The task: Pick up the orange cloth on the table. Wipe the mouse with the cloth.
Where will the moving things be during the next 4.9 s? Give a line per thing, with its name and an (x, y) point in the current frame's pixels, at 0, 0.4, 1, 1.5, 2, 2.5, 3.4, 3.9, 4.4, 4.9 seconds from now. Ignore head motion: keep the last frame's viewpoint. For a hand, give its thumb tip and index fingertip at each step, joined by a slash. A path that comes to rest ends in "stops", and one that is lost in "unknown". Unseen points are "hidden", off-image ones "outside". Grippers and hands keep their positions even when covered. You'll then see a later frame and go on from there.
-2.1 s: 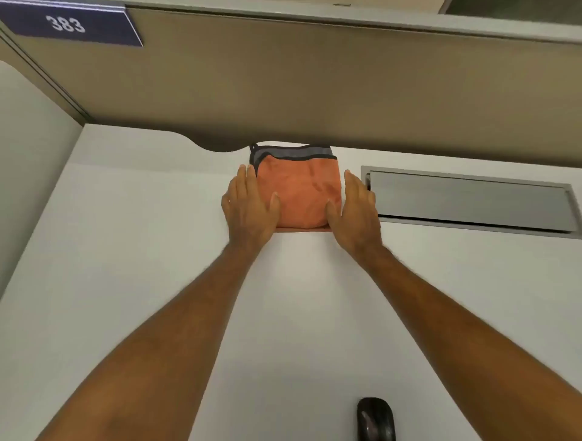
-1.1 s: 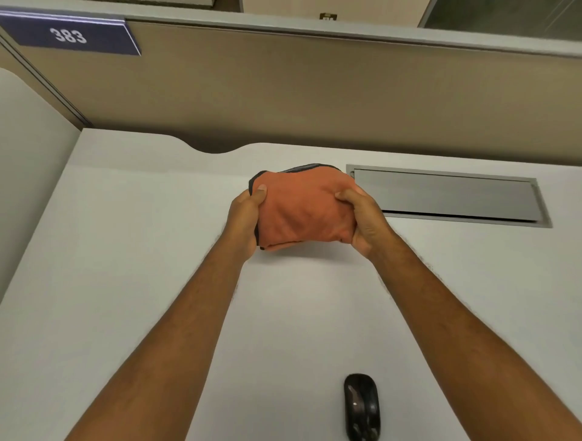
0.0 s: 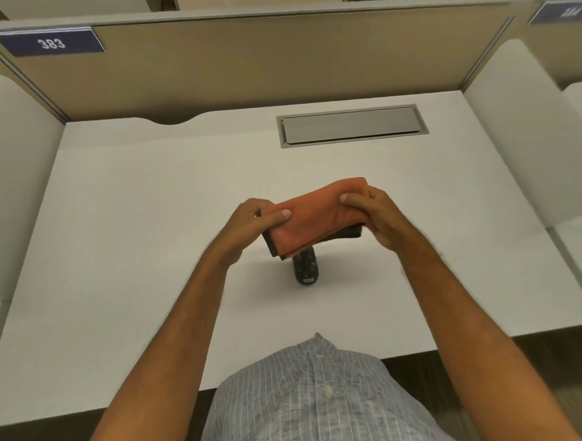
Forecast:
orange cloth with dark trim: (315, 217) (353, 225) (354, 265) (324, 254) (321, 265) (323, 290) (314, 259) (318, 292) (318, 277) (316, 273)
left hand: (290, 210)/(284, 222) (330, 228)/(334, 231) (312, 272)/(296, 246) (310, 289)/(295, 249) stops
right hand: (343, 195)/(340, 192) (397, 216)/(361, 213) (354, 259)/(354, 244) (323, 260)/(321, 236) (318, 279)/(318, 251) (326, 310)/(321, 278) (313, 269)/(310, 241) (326, 311)/(316, 282) (320, 284)/(316, 257) (318, 287)/(313, 256)

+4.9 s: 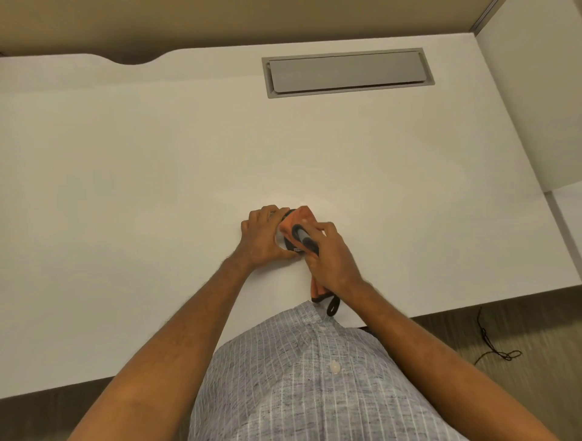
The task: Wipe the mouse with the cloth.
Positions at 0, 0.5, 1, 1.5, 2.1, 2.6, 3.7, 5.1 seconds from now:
orange cloth with dark trim: (307, 241) (309, 268) (328, 254) (286, 236) (250, 224) (275, 225) (280, 258) (281, 258)
left hand: (303, 254)/(287, 212) (301, 255)/(285, 211) (294, 250)/(271, 201) (279, 214)/(292, 215) (247, 214)/(240, 205) (286, 220)/(271, 195) (289, 283)/(290, 255) (290, 289)/(291, 255)
right hand: (309, 255)/(304, 223) (315, 280)/(310, 268) (328, 249)/(327, 236) (293, 221)/(285, 220) (312, 232)/(307, 214) (306, 231)/(304, 212) (305, 237)/(304, 213) (306, 237)/(304, 214)

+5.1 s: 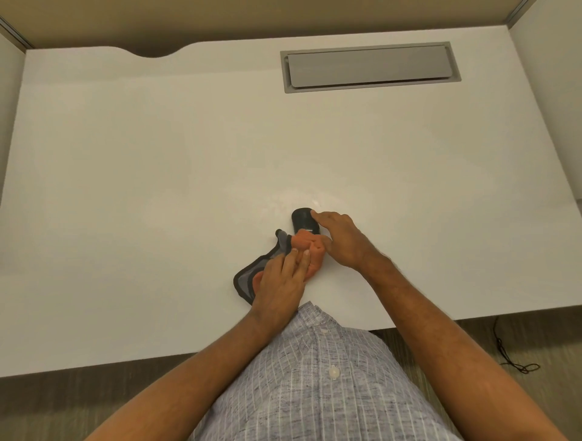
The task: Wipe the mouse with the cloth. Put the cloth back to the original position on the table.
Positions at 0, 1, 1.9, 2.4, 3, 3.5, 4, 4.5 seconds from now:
orange cloth with dark trim: (291, 256) (291, 237) (291, 259) (279, 265) (275, 212) (281, 196) (252, 115) (220, 66)
left hand: (299, 287)/(302, 253) (293, 238)/(291, 212) (302, 282)/(300, 253) (271, 249)/(285, 246) (260, 197)/(282, 192) (266, 185)/(294, 179) (221, 101)/(246, 103) (196, 55)/(197, 53)
right hand: (318, 236)/(317, 212) (317, 238)/(314, 218) (318, 237)/(316, 213) (316, 236)/(317, 210) (294, 198)/(295, 194) (279, 177)/(286, 178) (255, 76)/(259, 82) (244, 42)/(251, 39)

